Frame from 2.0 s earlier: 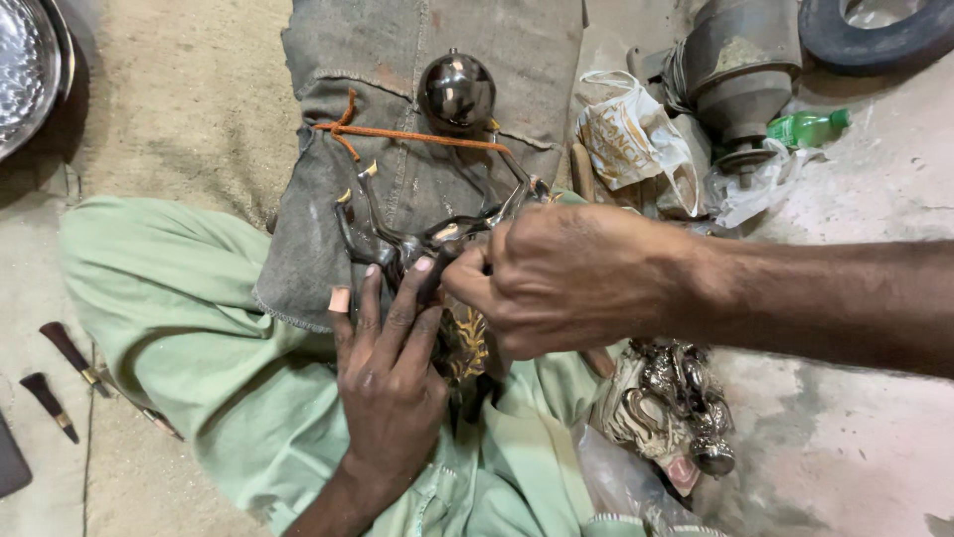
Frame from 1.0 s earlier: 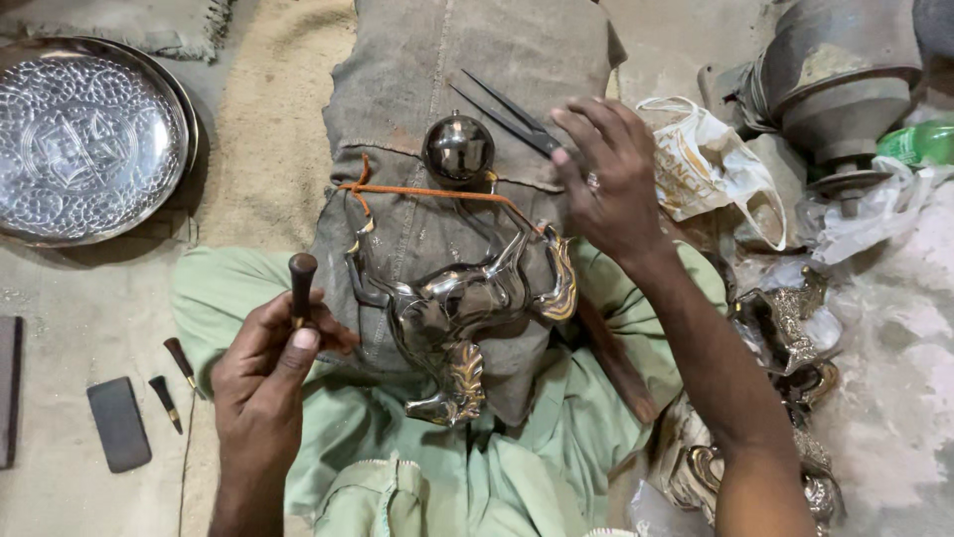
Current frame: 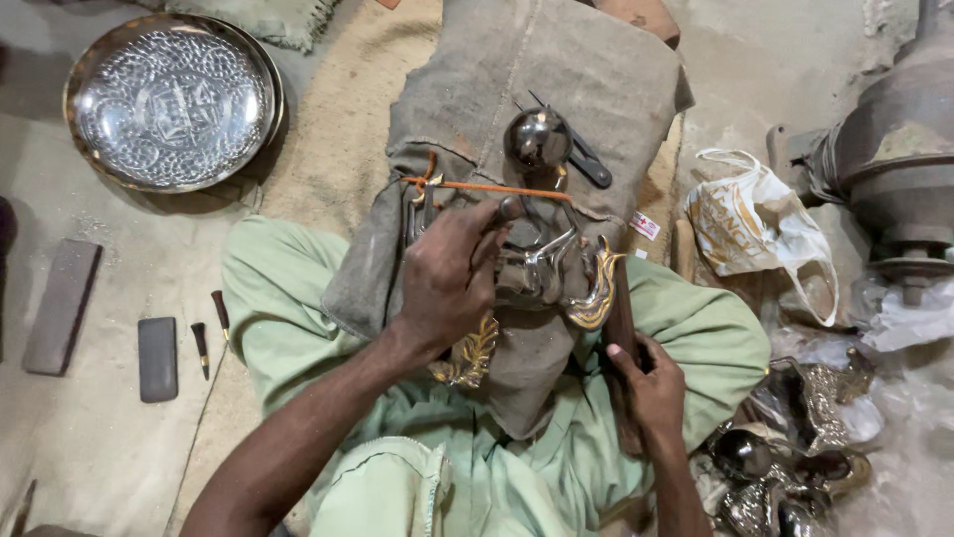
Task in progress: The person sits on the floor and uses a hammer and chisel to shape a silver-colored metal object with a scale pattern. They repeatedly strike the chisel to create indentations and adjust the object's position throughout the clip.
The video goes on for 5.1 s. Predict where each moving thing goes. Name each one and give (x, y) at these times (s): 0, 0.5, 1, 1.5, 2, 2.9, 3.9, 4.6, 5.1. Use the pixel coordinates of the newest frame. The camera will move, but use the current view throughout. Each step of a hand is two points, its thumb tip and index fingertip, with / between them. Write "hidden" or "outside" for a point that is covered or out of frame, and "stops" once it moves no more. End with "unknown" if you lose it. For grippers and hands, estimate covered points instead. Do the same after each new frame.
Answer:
wooden striking stick: (623, 346) (632, 343) (665, 324) (658, 314) (639, 329) (597, 223) (529, 232) (600, 330) (605, 346)
dark-handled chisel: (418, 278) (450, 281) (448, 227) (487, 229) (516, 293) (454, 254) hidden hidden (482, 244)
left hand: (500, 236)/(501, 205) (480, 270)/(472, 242) (454, 276)/(465, 227) (457, 271)/(499, 201) (474, 296)/(535, 285) (448, 285)/(463, 232) (433, 283)/(430, 252) (446, 295)/(524, 280) (454, 267)/(499, 223)
right hand: (614, 349)/(627, 335) (627, 353)/(619, 353) (620, 363)/(642, 348) (607, 376)/(643, 341) (602, 381)/(642, 356) (677, 306)/(679, 231) (673, 263)/(647, 203) (604, 373)/(633, 337) (582, 371)/(622, 349)

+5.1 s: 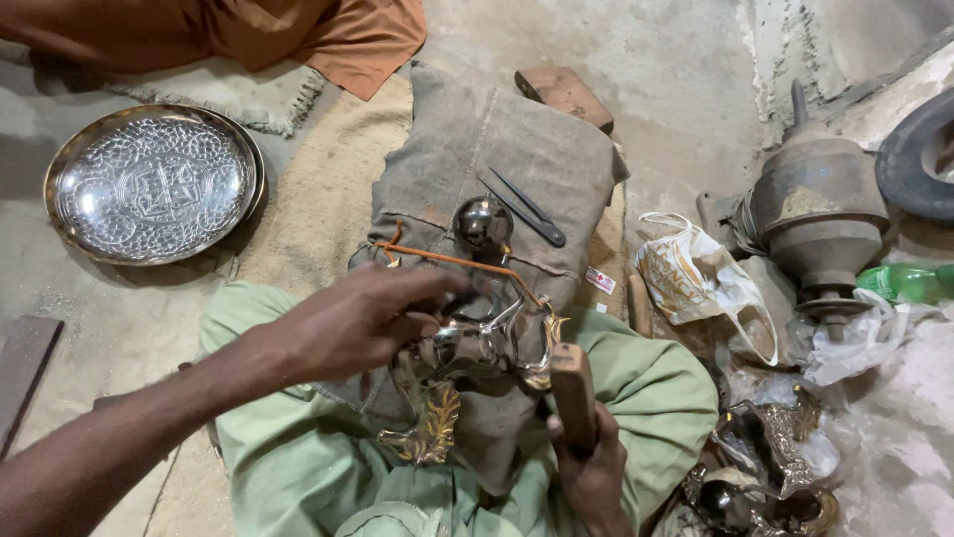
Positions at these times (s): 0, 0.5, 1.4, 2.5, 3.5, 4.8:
wooden striking stick: (574, 400) (566, 403) (561, 399) (561, 402) (581, 380) (591, 364)
dark-handled chisel: (455, 306) (450, 316) (457, 316) (462, 321) (465, 325) (470, 344)
left hand: (429, 328)/(469, 286) (437, 355)/(466, 292) (435, 355)/(466, 300) (444, 359)/(475, 306) (435, 342)/(484, 306) (433, 351)/(496, 334)
right hand: (555, 428)/(590, 403) (557, 428)/(579, 404) (555, 427)/(572, 404) (550, 431)/(569, 410) (567, 411)/(589, 397) (578, 398)/(599, 376)

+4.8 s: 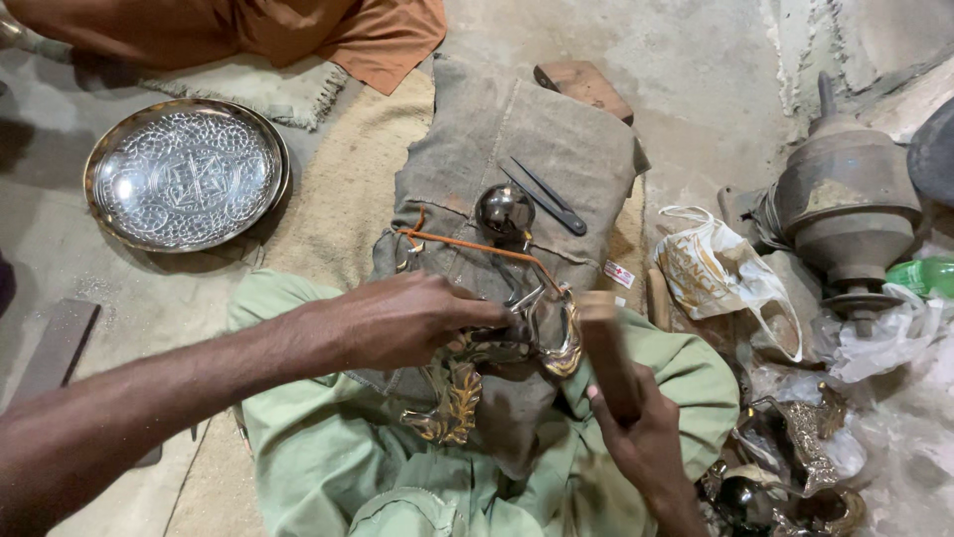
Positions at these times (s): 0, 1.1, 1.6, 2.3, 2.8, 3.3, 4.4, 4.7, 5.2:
wooden striking stick: (610, 358) (548, 270) (523, 254) (481, 255) (503, 242) (547, 299) (586, 407) (593, 382) (656, 387)
dark-handled chisel: (489, 333) (441, 312) (399, 337) (424, 316) (435, 307) (469, 327) (513, 375) (515, 329) (513, 338)
left hand: (453, 339)/(516, 323) (432, 332)/(441, 282) (429, 347)/(402, 331) (438, 334)/(412, 295) (442, 332)/(421, 284) (454, 345)/(468, 306) (472, 354)/(527, 358) (485, 338)/(537, 328) (474, 340)/(540, 332)
right hand: (596, 392)/(618, 371) (629, 280)/(606, 237) (608, 243)/(585, 213) (595, 250)/(560, 200) (625, 273)/(593, 220) (627, 330)/(614, 274) (582, 433)/(605, 405) (584, 422)/(614, 384) (596, 402)/(626, 388)

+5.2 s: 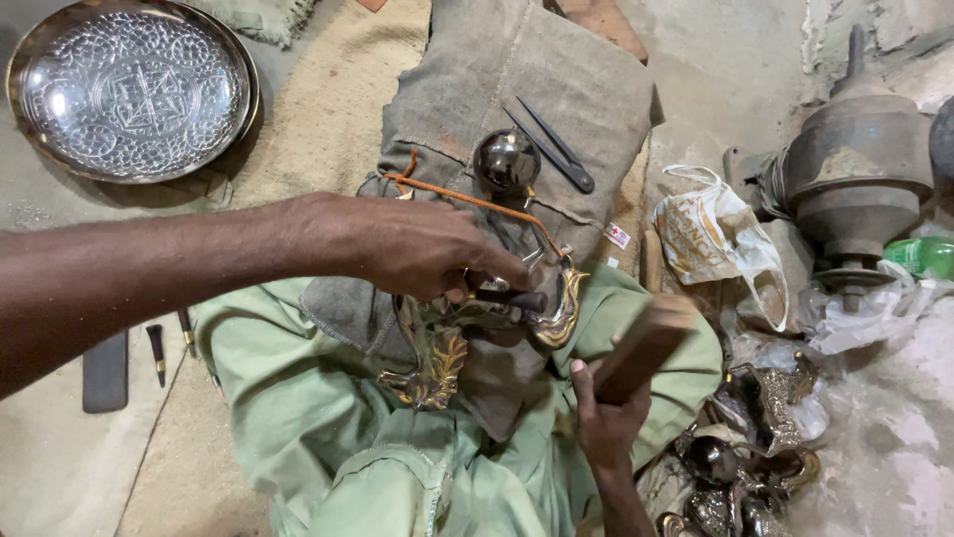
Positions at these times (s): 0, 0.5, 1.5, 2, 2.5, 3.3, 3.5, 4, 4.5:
wooden striking stick: (641, 351) (638, 294) (515, 116) (503, 88) (507, 163) (535, 117) (552, 141) (601, 225) (624, 317)
dark-handled chisel: (504, 298) (505, 271) (420, 226) (412, 239) (399, 243) (431, 227) (440, 225) (482, 250) (501, 272)
left hand: (462, 299)/(533, 293) (464, 285)/(523, 254) (419, 271)/(404, 203) (421, 279)/(399, 224) (427, 271)/(383, 218) (428, 267)/(417, 206) (436, 268)/(436, 202) (441, 281)/(488, 223) (449, 284)/(509, 254)
right hand: (579, 362)/(610, 350) (600, 341)/(634, 295) (630, 166)/(585, 101) (624, 172)/(572, 107) (636, 175)/(577, 113) (657, 193)/(605, 128) (646, 217)/(613, 147) (610, 304)/(630, 243) (586, 369)/(617, 322)

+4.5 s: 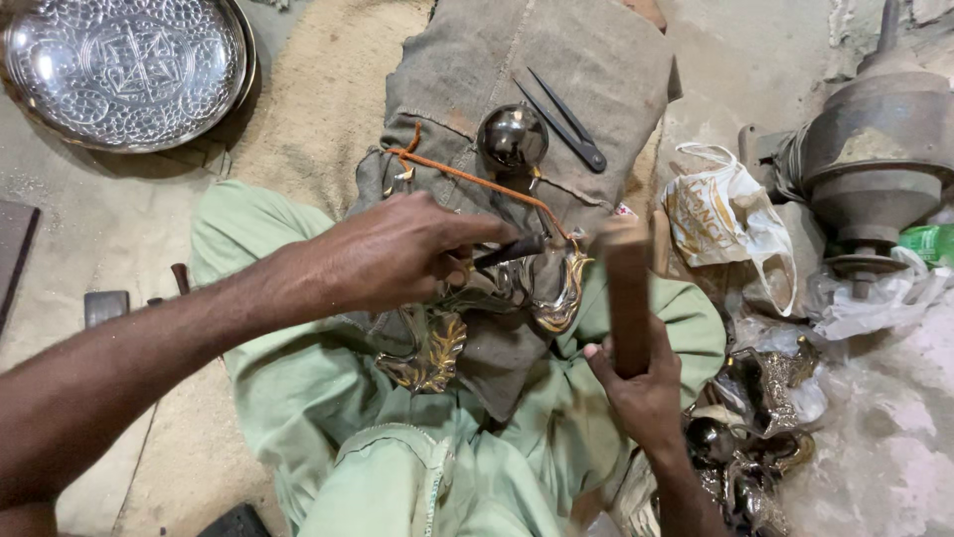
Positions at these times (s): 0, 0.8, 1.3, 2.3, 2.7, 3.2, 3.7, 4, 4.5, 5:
wooden striking stick: (628, 301) (611, 304) (649, 292) (559, 175) (486, 102) (537, 189) (443, 214) (425, 194) (501, 193) (485, 217)
dark-handled chisel: (505, 254) (506, 271) (506, 263) (432, 224) (388, 239) (397, 268) (394, 262) (392, 259) (414, 261) (425, 271)
left hand: (452, 265)/(514, 236) (468, 283)/(542, 264) (455, 264)/(519, 248) (421, 262)/(421, 190) (414, 268)/(376, 215) (420, 280)/(380, 256) (424, 281)/(379, 260) (427, 278)/(372, 243) (432, 279)/(391, 233) (429, 279)/(413, 241)
right hand: (586, 352)/(620, 306) (594, 355)/(632, 328) (619, 340)/(656, 300) (677, 208)/(655, 141) (653, 158)/(613, 81) (635, 182)/(602, 135) (638, 193)/(622, 141) (590, 194)/(565, 138) (589, 201)/(563, 149) (611, 218)/(586, 160)

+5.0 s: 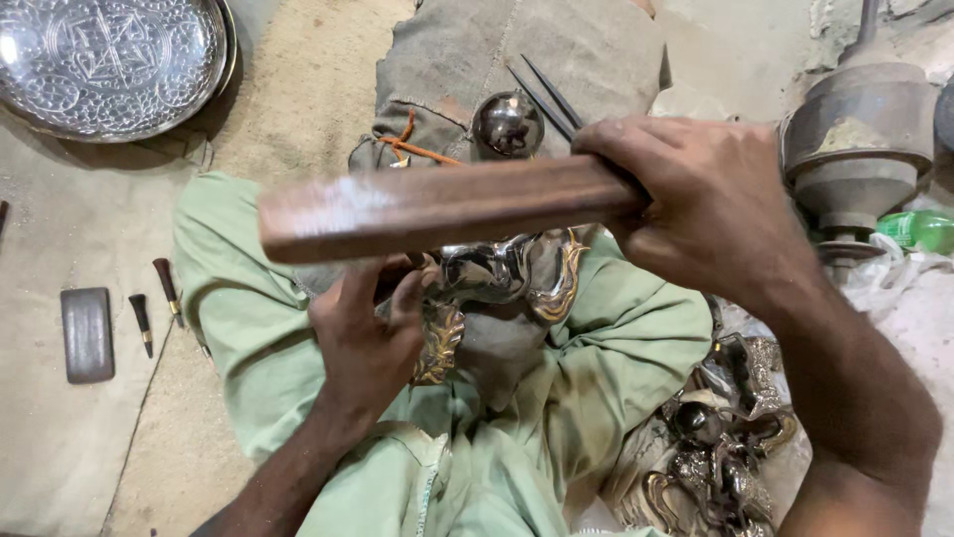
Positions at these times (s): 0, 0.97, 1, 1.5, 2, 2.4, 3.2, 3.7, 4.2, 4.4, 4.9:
wooden striking stick: (477, 204) (561, 129) (534, 169) (550, 230) (606, 289) (621, 350) (583, 357) (514, 269) (455, 197) (442, 230) (453, 193)
dark-handled chisel: (416, 261) (428, 237) (429, 235) (459, 256) (492, 280) (502, 339) (323, 239) (294, 281) (322, 289) (332, 292) (349, 293)
left hand: (420, 269)/(403, 230) (422, 267)/(422, 209) (426, 267)/(426, 209) (431, 286)/(461, 223) (422, 302)/(500, 267) (454, 349)/(520, 319) (332, 286)/(332, 207) (310, 326)/(301, 258) (334, 321)/(316, 259) (338, 319)/(325, 271) (345, 318)/(342, 268)
right hand: (604, 205)/(580, 146) (629, 228)/(631, 184) (628, 231)/(633, 186) (623, 282)/(627, 238) (606, 332)/(625, 299) (591, 383)/(612, 363) (534, 397)/(579, 374) (515, 357)/(544, 298) (496, 295)/(505, 216) (533, 278)/(501, 208) (534, 269)/(507, 207)

